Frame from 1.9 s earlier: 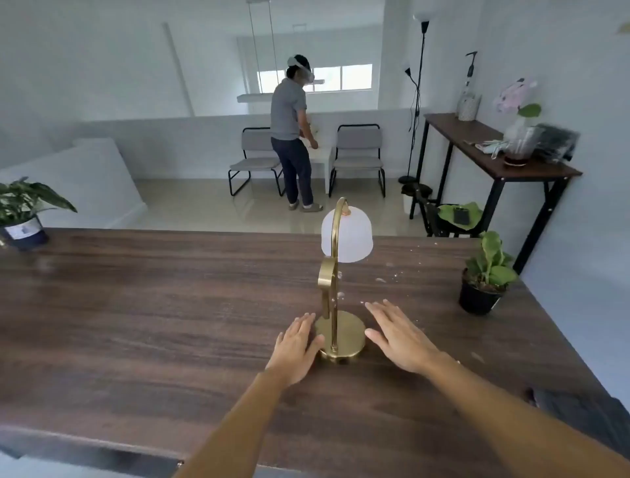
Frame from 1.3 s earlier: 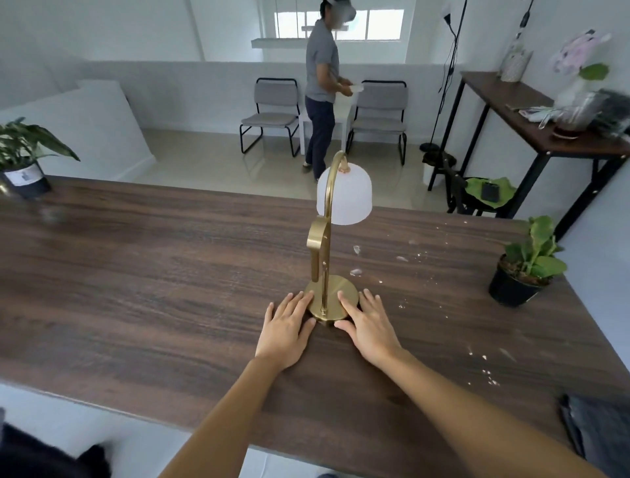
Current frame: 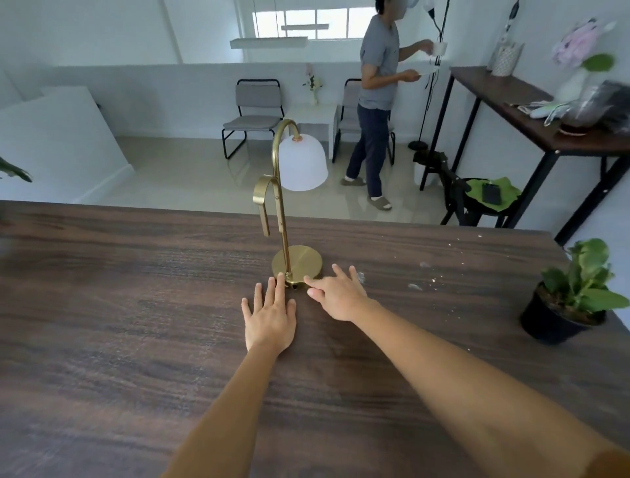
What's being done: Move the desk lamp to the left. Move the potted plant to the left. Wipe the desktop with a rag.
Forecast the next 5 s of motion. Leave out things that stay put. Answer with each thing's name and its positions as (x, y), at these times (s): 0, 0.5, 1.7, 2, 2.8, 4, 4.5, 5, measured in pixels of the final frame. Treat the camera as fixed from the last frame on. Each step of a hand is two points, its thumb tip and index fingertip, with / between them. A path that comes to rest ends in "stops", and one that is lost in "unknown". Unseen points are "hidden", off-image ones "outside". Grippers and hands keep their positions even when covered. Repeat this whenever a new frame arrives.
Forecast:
small green plant in black pot: (571, 296) (571, 296) (393, 261) (311, 282) (276, 286) stops
dark gray folded rag: outside outside outside outside outside outside (408, 408) (429, 323)
left hand: (291, 297)/(279, 274) (435, 332)/(423, 304) (381, 284)/(371, 263) (298, 308)/(289, 287) (290, 339)/(257, 313) (339, 402)/(313, 364) (308, 399)/(294, 364) (264, 393)/(248, 360)
right hand: (311, 288)/(306, 277) (528, 349)/(513, 345) (416, 272)/(405, 259) (332, 294)/(327, 279) (390, 343)/(383, 312) outside/(614, 448) (364, 398)/(368, 357) (395, 298)/(415, 283)

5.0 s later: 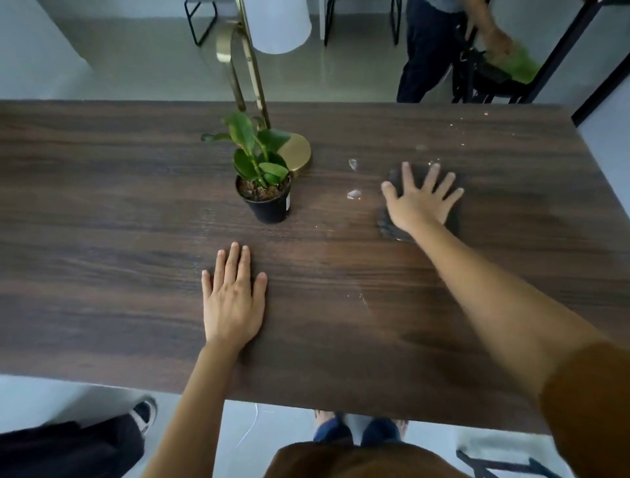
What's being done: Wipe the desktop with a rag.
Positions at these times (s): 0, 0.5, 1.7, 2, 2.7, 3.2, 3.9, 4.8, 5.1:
dark gray folded rag: (420, 204) (482, 266) (366, 363) (376, 264) (534, 316) outside outside (565, 151) (535, 186)
left hand: (259, 272)/(242, 246) (226, 279)/(209, 254) (210, 287)/(197, 263) (212, 287)/(198, 263) (359, 283)/(342, 250) (363, 285)/(344, 251) (449, 240)/(426, 205) stops
right hand: (387, 181)/(409, 166) (449, 244)/(461, 219) (329, 360)/(323, 318) (342, 241)/(362, 217) (485, 277)/(519, 260) outside outside (524, 140)/(546, 129) (487, 187)/(490, 162)

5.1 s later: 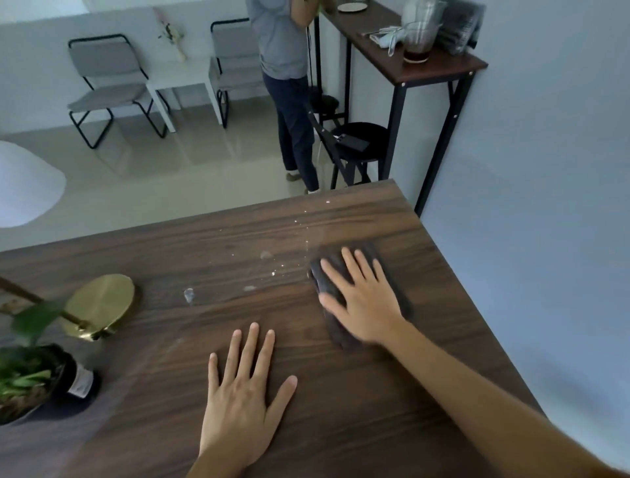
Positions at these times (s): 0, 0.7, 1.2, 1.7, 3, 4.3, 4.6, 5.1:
dark gray folded rag: (358, 294) (286, 219) (382, 202) (411, 254) (256, 304) (190, 300) (269, 320) (241, 455)
left hand: (291, 377)/(270, 334) (296, 386)/(274, 342) (292, 375)/(270, 335) (296, 382)/(274, 340) (120, 450)/(99, 419) (123, 450)/(100, 422) (121, 451)/(101, 423) (91, 462)/(91, 422)
right hand: (326, 293)/(329, 261) (257, 214)/(267, 196) (363, 192)/(377, 179) (382, 240)/(400, 219) (232, 304)/(236, 274) (157, 305)/(159, 279) (245, 318)/(239, 290) (214, 476)/(191, 437)

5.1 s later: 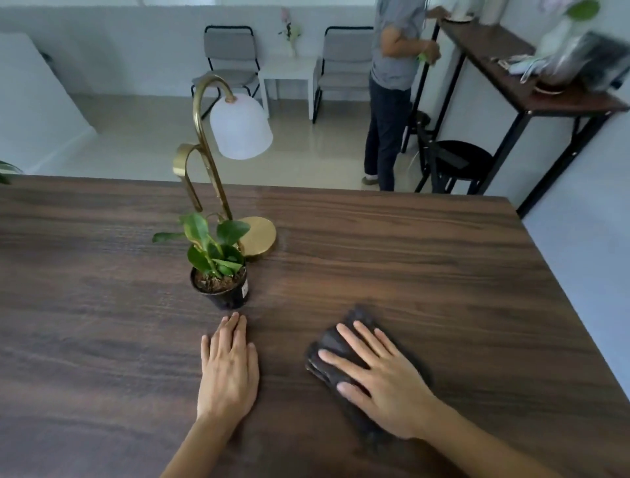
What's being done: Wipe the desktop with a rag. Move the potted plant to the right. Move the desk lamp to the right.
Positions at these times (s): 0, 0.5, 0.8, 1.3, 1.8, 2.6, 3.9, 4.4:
small green plant in black pot: (217, 264) (217, 264) (217, 264) (217, 264) (217, 264) (433, 193) (500, 191) (500, 191)
dark gray folded rag: (367, 375) (361, 319) (481, 436) outside (556, 414) stops
left hand: (249, 343)/(241, 319) (252, 344)/(240, 320) (252, 345)/(238, 319) (258, 346)/(239, 319) (214, 299)/(186, 287) (426, 211)/(414, 189) (321, 235)/(322, 231) (266, 260)/(229, 249)
right hand: (341, 384)/(324, 351) (330, 315)/(336, 287) (444, 432)/(450, 382) (559, 466)/(557, 408) (274, 301)/(274, 283) (448, 209)/(444, 195) (401, 195)/(399, 191) (257, 224)/(255, 213)

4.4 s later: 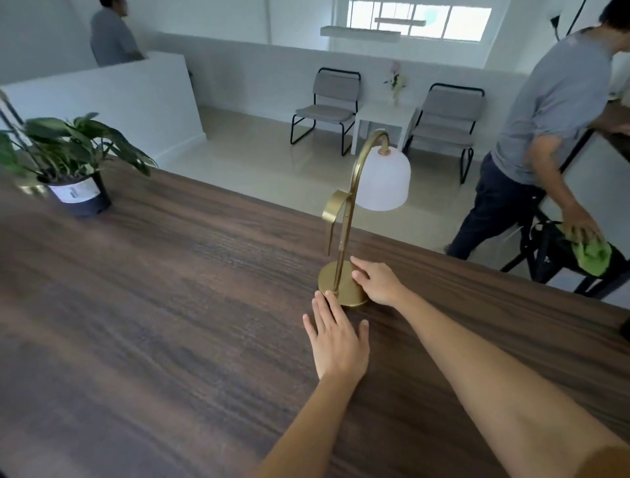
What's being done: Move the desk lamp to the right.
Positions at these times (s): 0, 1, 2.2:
brass desk lamp with white shade: (348, 222) (404, 252) outside
left hand: (362, 318)/(325, 292) (389, 346)/(360, 303) (572, 332)/(552, 293)
right hand: (355, 271)/(352, 258) (394, 328)/(416, 304) (612, 339)/(619, 321)

